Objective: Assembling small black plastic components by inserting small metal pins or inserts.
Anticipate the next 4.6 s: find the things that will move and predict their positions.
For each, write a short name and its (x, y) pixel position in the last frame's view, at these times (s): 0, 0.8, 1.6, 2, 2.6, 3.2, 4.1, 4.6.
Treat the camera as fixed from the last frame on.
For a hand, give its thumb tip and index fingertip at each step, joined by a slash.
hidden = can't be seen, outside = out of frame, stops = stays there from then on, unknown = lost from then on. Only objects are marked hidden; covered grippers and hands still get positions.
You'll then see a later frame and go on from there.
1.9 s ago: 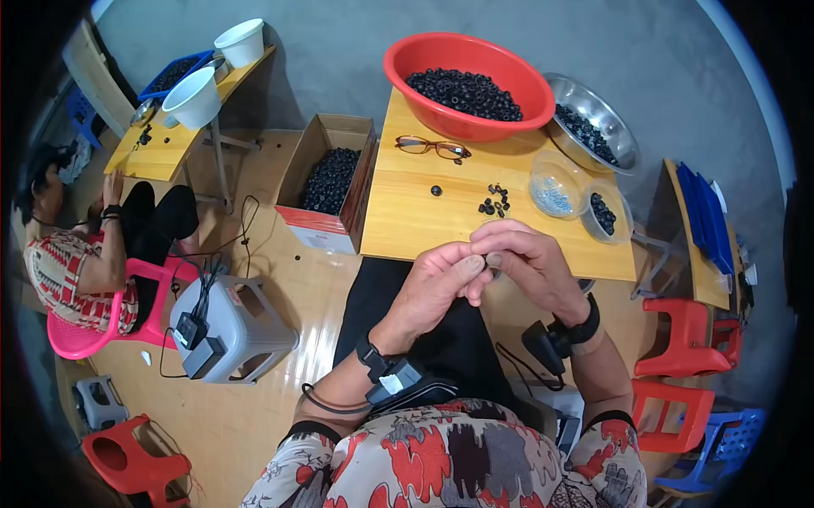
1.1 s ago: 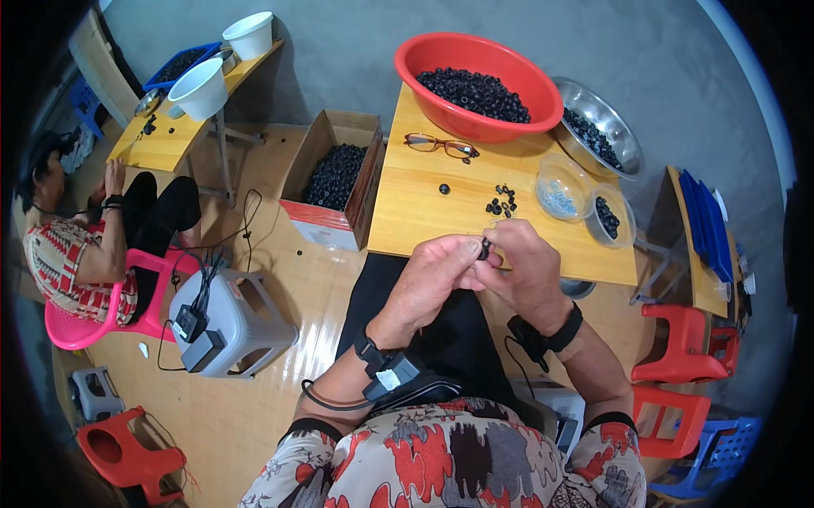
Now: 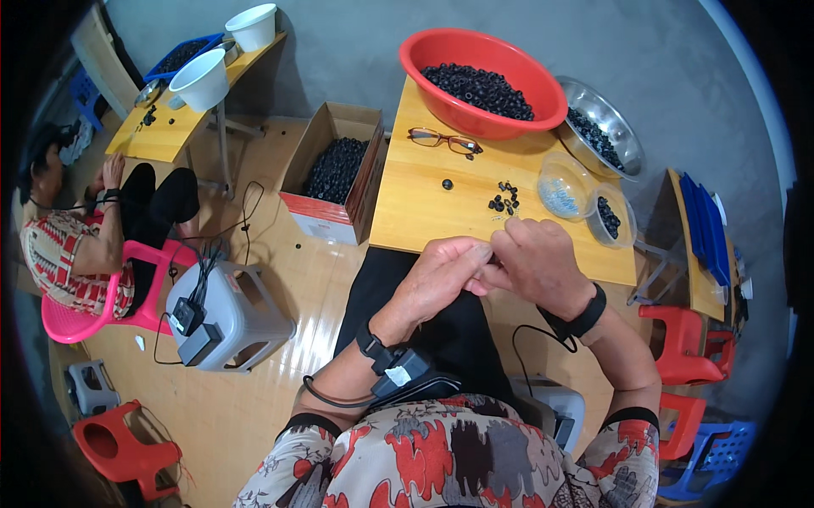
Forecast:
left hand: (484, 243)/(498, 263) (492, 258)/(506, 264) (485, 254)/(496, 256) (488, 255)/(498, 254) (488, 252)/(498, 251) (490, 251)/(501, 261) (487, 254)/(496, 249) (485, 247)/(498, 251)
right hand: (484, 271)/(509, 252) (494, 271)/(513, 259) (488, 268)/(509, 251) (491, 269)/(508, 244) (489, 271)/(502, 243) (505, 252)/(492, 240) (507, 248)/(500, 234) (502, 259)/(496, 238)

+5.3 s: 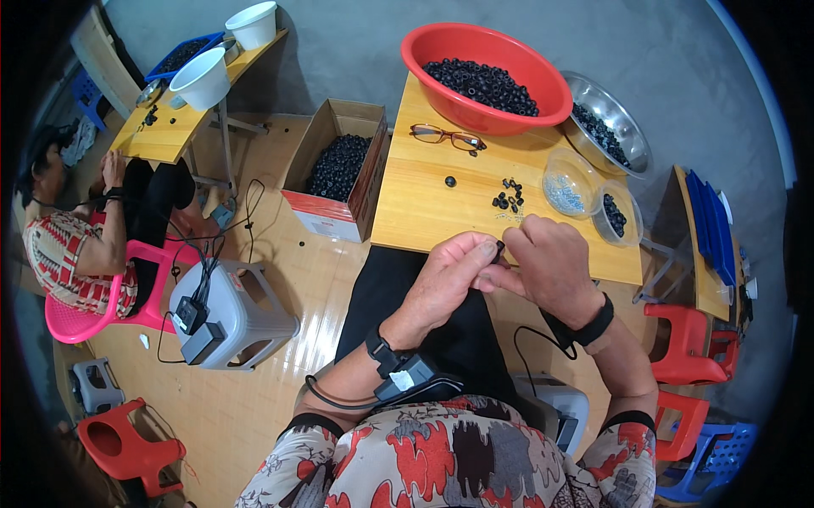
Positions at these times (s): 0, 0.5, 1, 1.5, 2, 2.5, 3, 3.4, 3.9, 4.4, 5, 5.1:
black plastic cap assembly: (499, 250) (503, 256) (509, 262) (510, 270) (503, 263) (504, 263) (503, 255) (505, 258) (507, 266) (501, 273) (497, 254) (497, 254)
left hand: (488, 241)/(503, 250) (490, 244)/(508, 258) (500, 259)/(512, 268) (501, 267)/(509, 279) (497, 256)/(505, 263) (494, 257)/(504, 268) (495, 261)/(503, 250) (499, 269)/(505, 260) (503, 275)/(508, 270) (500, 257)/(508, 271) (489, 242)/(503, 257) (489, 243)/(502, 260)
right hand: (490, 271)/(521, 250) (495, 269)/(522, 253) (502, 276)/(527, 261) (501, 279)/(523, 269) (497, 276)/(514, 256) (514, 267)/(504, 249) (520, 257)/(520, 243) (519, 260)/(522, 245) (522, 274)/(526, 259) (512, 273)/(516, 259) (487, 275)/(520, 243) (489, 279)/(519, 250)

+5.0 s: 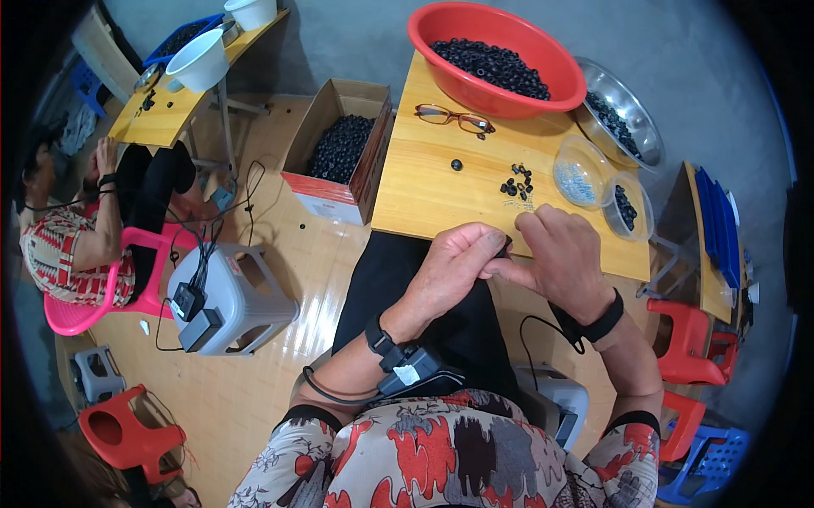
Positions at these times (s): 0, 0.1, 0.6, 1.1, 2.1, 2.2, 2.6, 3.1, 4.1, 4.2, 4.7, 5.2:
black plastic cap assembly: (505, 245) (504, 245) (508, 247) (514, 256) (622, 194) (623, 191) hidden hidden hidden hidden hidden hidden
round black plastic cap: (511, 190) (511, 190) (511, 190) (511, 190) (511, 190) (511, 190) (511, 190) (511, 190) (487, 254) stops
left hand: (497, 232)/(511, 248) (497, 234)/(509, 251) (495, 236)/(508, 257) (506, 254)/(514, 271) (492, 246)/(503, 253) (494, 248)/(505, 255) unknown
right hand: (494, 268)/(530, 235) (495, 271)/(528, 242) (498, 263)/(526, 247) (506, 270)/(529, 253) (614, 201)/(624, 202) (621, 197)/(629, 199) (581, 198)/(585, 193) (518, 197)/(521, 189) (523, 237)/(528, 219) (568, 190)/(574, 178) (561, 183)/(561, 168) (576, 180)/(574, 173)

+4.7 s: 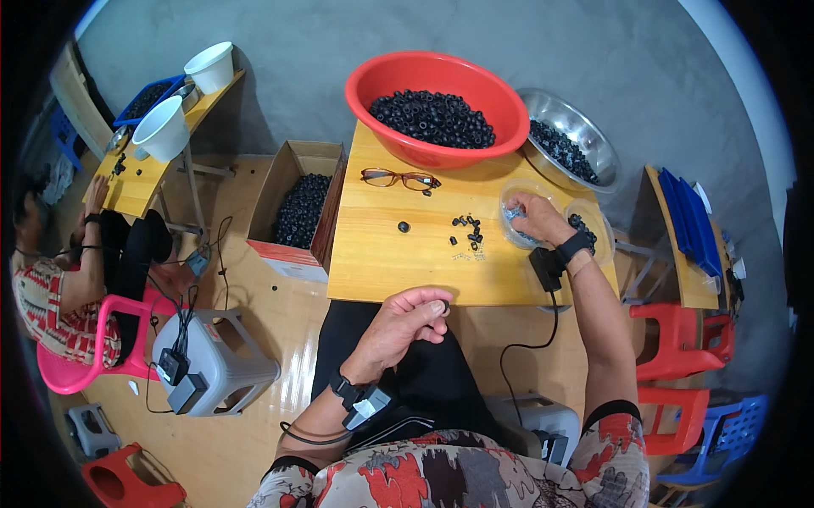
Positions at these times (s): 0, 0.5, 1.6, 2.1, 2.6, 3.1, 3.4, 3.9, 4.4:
round black plastic cap: (445, 307) (443, 305) (443, 303) (439, 301) (438, 303) (431, 297) (430, 299) (429, 295) (441, 294)
pinch of small metal pins: (513, 212) (524, 210) (484, 253) (482, 260) stops
left hand: (437, 305)/(450, 297) (436, 303)/(448, 297) (435, 299)/(447, 297) (433, 298)/(446, 295) (432, 299)/(443, 299) (426, 293)/(438, 292) (423, 293)/(435, 294) (421, 293)/(432, 288) (426, 298)/(441, 280)
right hand: (515, 222)/(513, 207) (529, 216)/(527, 209) (497, 248)/(489, 244) (516, 247)/(509, 244) (522, 268)/(520, 264) (521, 239)/(519, 236) (506, 234)/(507, 230) (500, 241)/(500, 240) (487, 281)/(491, 276)

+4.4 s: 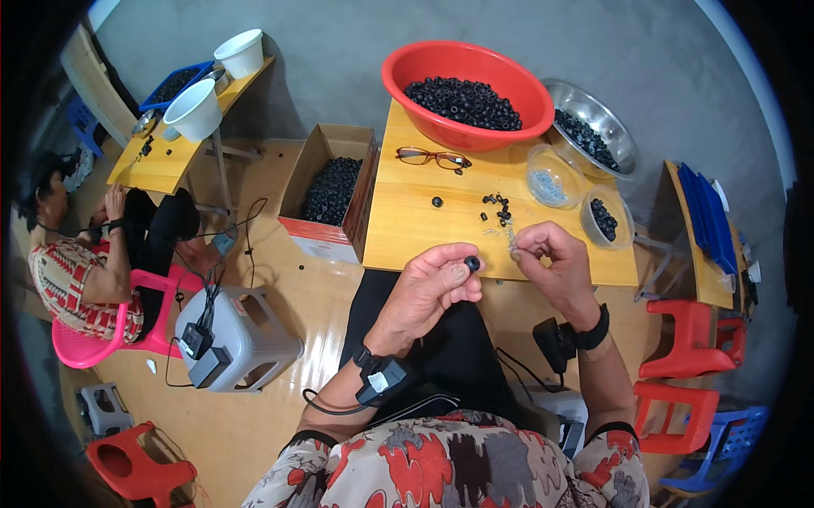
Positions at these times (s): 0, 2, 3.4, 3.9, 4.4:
small black plastic insert: hidden hidden hidden (485, 201) (491, 259)
left hand: (460, 264)/(474, 249) (467, 267)/(477, 267) (466, 264)/(474, 257) (460, 261)/(471, 254) (467, 267)/(480, 258)
right hand: (517, 252)/(520, 247) (491, 280)/(492, 270) (506, 206)/(505, 204) (488, 216)/(492, 210) (502, 258)/(490, 250)

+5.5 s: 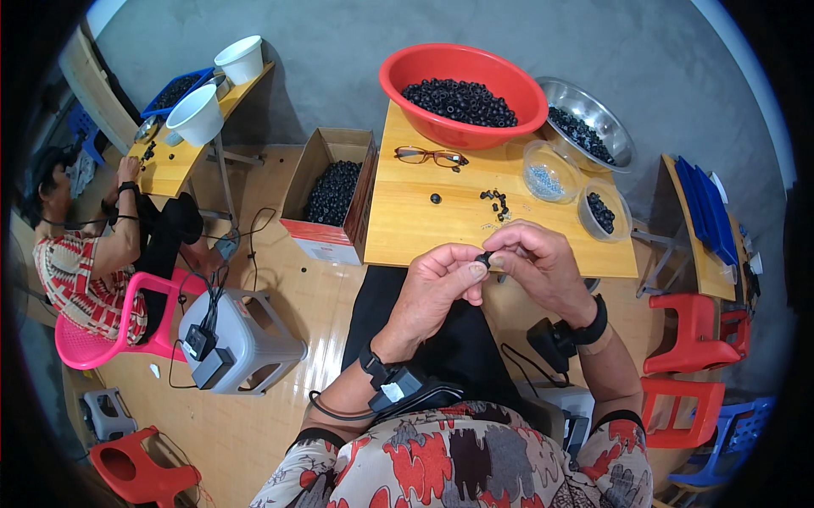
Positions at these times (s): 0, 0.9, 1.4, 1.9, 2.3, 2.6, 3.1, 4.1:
left hand: (477, 266)/(483, 254) (480, 268)/(488, 261) (477, 270)/(489, 260) (481, 275)/(490, 260) (482, 278)/(490, 264) (479, 279)/(485, 261) (474, 271)/(485, 259) (482, 272)/(498, 278)

